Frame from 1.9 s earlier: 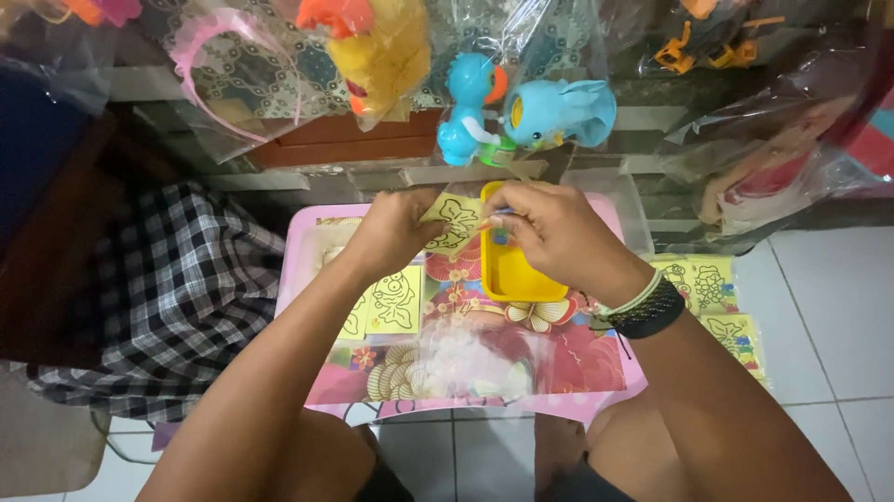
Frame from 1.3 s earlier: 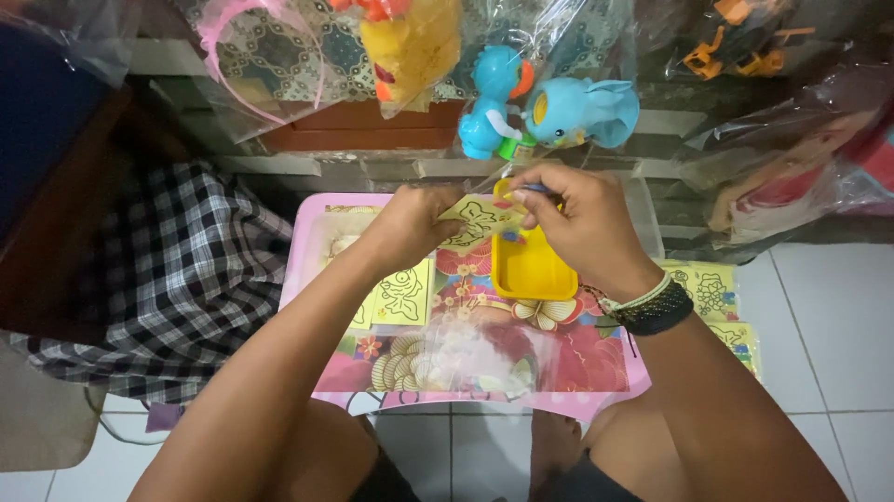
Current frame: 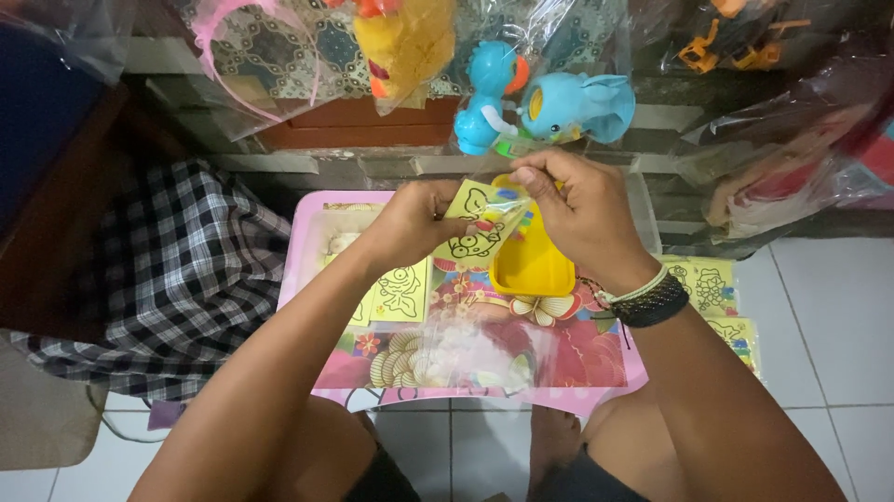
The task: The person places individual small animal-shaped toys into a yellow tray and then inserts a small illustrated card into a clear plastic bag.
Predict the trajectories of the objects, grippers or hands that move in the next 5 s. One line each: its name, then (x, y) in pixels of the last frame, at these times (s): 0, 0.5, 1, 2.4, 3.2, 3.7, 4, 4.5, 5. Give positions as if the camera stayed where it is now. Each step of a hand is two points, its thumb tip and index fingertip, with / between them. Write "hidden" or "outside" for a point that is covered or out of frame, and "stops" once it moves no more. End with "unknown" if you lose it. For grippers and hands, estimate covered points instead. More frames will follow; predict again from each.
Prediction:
yellow fish card in clear sleeve: (478, 224) (483, 222) (484, 214) (439, 172) (420, 165) (451, 179) (474, 191) (477, 207) (484, 209)
small packet of multicoloured pieces: (500, 206) (497, 232) (498, 227) (446, 185) (429, 179) (461, 192) (484, 204) (489, 219) (488, 224)
thin wooden toothpick: hidden hidden hidden hidden (475, 211) (548, 177) (545, 182) (528, 207) (542, 184)
left hand: (478, 234)/(480, 217) (473, 233)/(480, 216) (470, 223)/(482, 210) (420, 182)/(428, 169) (400, 180)/(406, 167) (434, 186)/(437, 177) (462, 198)/(462, 190) (461, 214)/(468, 202) (457, 222)/(465, 209)
right hand: (525, 178)/(513, 172) (515, 184)/(519, 183) (523, 190)/(521, 189) (447, 255)/(438, 237) (482, 222)/(469, 213) (552, 172)/(551, 152) (549, 169)/(553, 167) (530, 209)/(522, 211) (559, 166)/(558, 160)

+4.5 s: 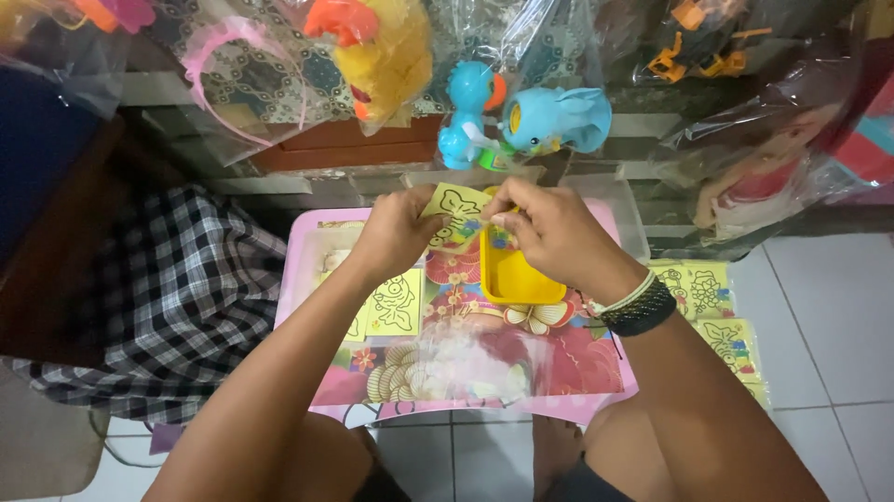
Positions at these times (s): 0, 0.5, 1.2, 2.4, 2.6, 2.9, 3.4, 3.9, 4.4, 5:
yellow fish card in clear sleeve: (455, 218) (463, 219) (467, 225) (471, 227) (471, 227) (470, 224) (472, 215) (472, 224) (465, 222) (461, 227)
small packet of multicoloured pieces: (468, 229) (468, 234) (475, 239) (481, 240) (482, 241) (481, 236) (491, 231) (491, 237) (484, 235) (478, 240)
thin wooden toothpick: (500, 215) (512, 192) (491, 209) hidden hidden hidden hidden hidden hidden hidden
left hand: (440, 226)/(447, 213) (436, 233)/(444, 221) (444, 237)/(449, 227) (454, 238)/(456, 233) (454, 238)/(456, 233) (457, 234)/(456, 229) (465, 221)/(466, 214) (457, 190)/(461, 204) (443, 178)/(455, 190) (437, 175)/(452, 194)
right hand: (502, 217)/(494, 219) (527, 174)/(525, 168) (494, 197)/(495, 197) (490, 199)/(492, 198) (492, 196)/(491, 196) (506, 170)/(502, 160) (506, 184)/(506, 169) (512, 180)/(506, 183) (516, 181)/(508, 184) (505, 193)/(504, 189)

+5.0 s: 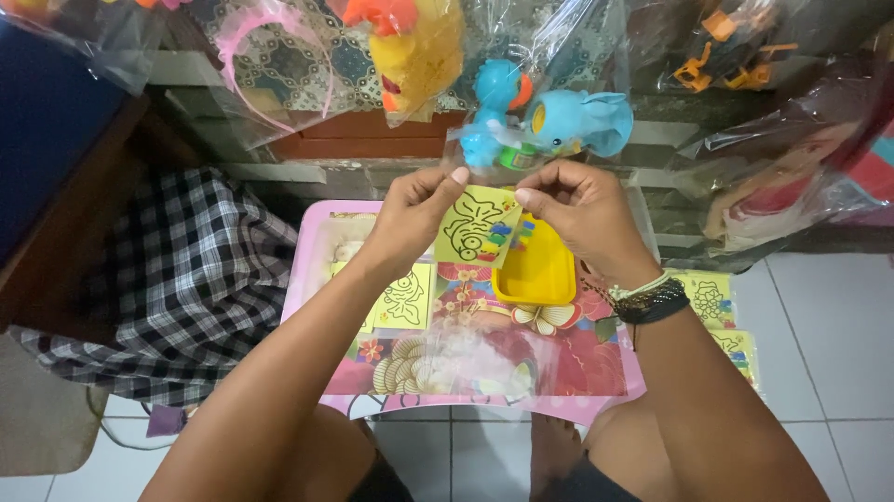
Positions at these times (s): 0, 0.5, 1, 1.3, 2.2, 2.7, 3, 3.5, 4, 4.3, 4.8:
yellow fish card in clear sleeve: (478, 226) (480, 232) (479, 230) (485, 223) (485, 213) stops
small packet of multicoloured pieces: (494, 240) (498, 245) (500, 241) (503, 240) (501, 227) (505, 227) (504, 228) (504, 219) stops
left hand: (458, 173)/(471, 193) (472, 179)/(485, 194) (460, 172)/(478, 184) (461, 182)/(444, 120) (469, 186)/(476, 162) (472, 184)/(478, 159) (472, 184)/(477, 156) (464, 187)/(473, 163) (468, 192)/(475, 174) (465, 189)/(468, 174) (464, 193)/(463, 183)
right hand: (524, 195)/(522, 191) (525, 191)/(522, 197) (522, 192)/(519, 198) (533, 185)/(529, 193) (529, 186)/(545, 149) (522, 195)/(523, 170) (525, 191)/(525, 168) (527, 188)/(527, 168) (529, 194)/(528, 178) (532, 193)/(532, 182) (526, 195)/(529, 189)

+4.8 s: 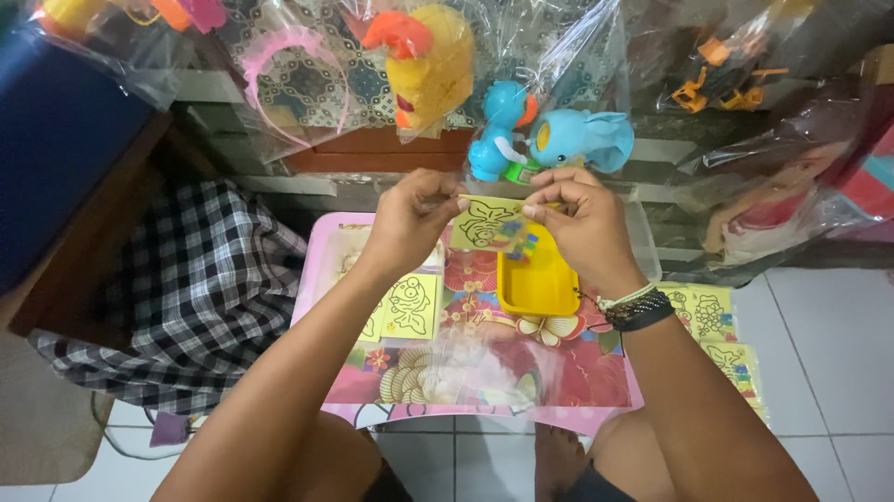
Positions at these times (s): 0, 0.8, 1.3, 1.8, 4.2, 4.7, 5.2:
yellow fish card in clear sleeve: (487, 223) (488, 232) (486, 225) (490, 217) (704, 340) (690, 342) (688, 322)
small packet of multicoloured pieces: (507, 233) (506, 245) (506, 239) (506, 231) (717, 354) (702, 357) (699, 332)
right hand: (523, 209)/(526, 202) (528, 205)/(526, 203) (527, 205)/(526, 202) (524, 207)/(526, 206) (733, 350)/(728, 346) (718, 351)/(716, 354) (732, 361)/(733, 354)

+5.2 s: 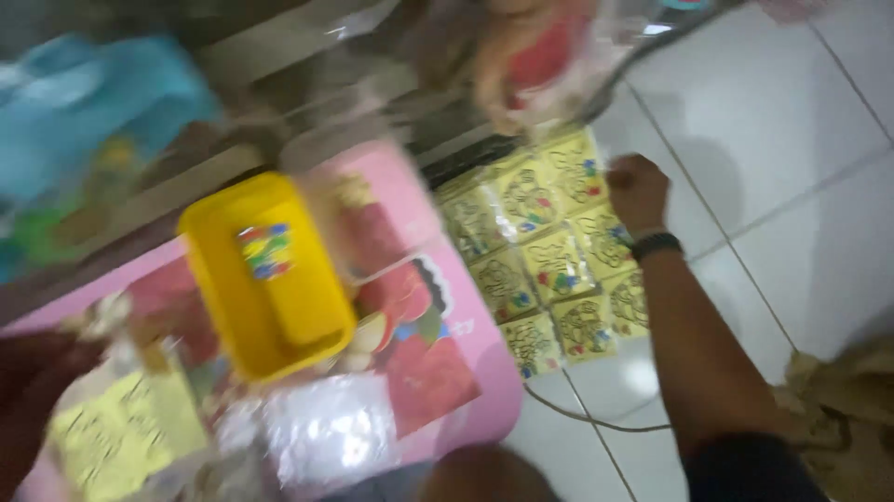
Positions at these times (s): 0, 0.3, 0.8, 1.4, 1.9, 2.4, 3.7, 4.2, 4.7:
empty clear plastic bag: hidden hidden hidden (291, 403) (258, 400) (270, 390) (270, 397) (204, 429) (62, 374)
left hand: (84, 355)/(69, 346) (86, 370)/(88, 347) (150, 360)/(155, 349) (67, 402)/(75, 385) (58, 413)/(64, 397) (57, 414)/(63, 396) (80, 392)/(81, 380) outside/(32, 363) (47, 391)/(65, 347)
right hand: (614, 175)/(613, 166) (626, 190)/(609, 177) (225, 338)/(218, 328) (303, 475)/(237, 388) (315, 428)/(253, 378) (318, 400)/(286, 358) (293, 379)/(295, 378) (221, 381)/(215, 383) (124, 366)/(131, 336)

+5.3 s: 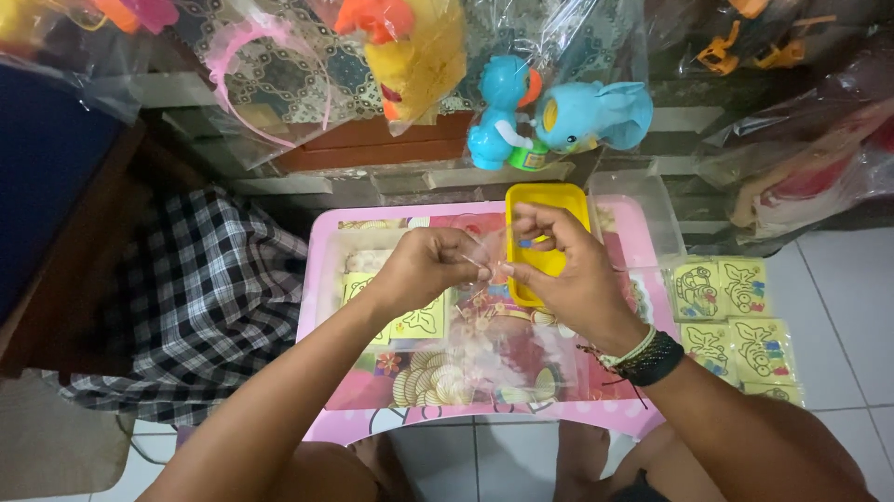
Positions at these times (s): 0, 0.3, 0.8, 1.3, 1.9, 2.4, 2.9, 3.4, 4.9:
thin wooden toothpick: (472, 261) (458, 262) (452, 256) (448, 247) (442, 258) (450, 280) hidden hidden (457, 267)
empty clear plastic bag: (489, 254) (496, 260) (495, 263) (497, 241) (499, 245) (477, 239) (388, 209) (370, 210) (468, 210)
yellow card with striped fish drawing: (418, 319) (418, 319) (418, 319) (418, 319) (418, 319) (418, 319) (418, 319) (414, 311) (564, 155)
left hand: (482, 277)/(490, 263) (475, 277)/(480, 269) (483, 276)/(496, 247) (476, 251)/(475, 242) (481, 282)/(488, 259) (466, 269)/(473, 255) (377, 251)/(373, 236) (364, 257)/(356, 247) (462, 248)/(466, 229)
right hand: (503, 269)/(518, 207) (512, 271)/(500, 257) (534, 262)/(502, 283) (509, 278)/(509, 252) (510, 272)/(506, 266) (498, 261)/(501, 257) (445, 311)/(437, 286) (397, 322)/(413, 278) (609, 166)/(616, 169)

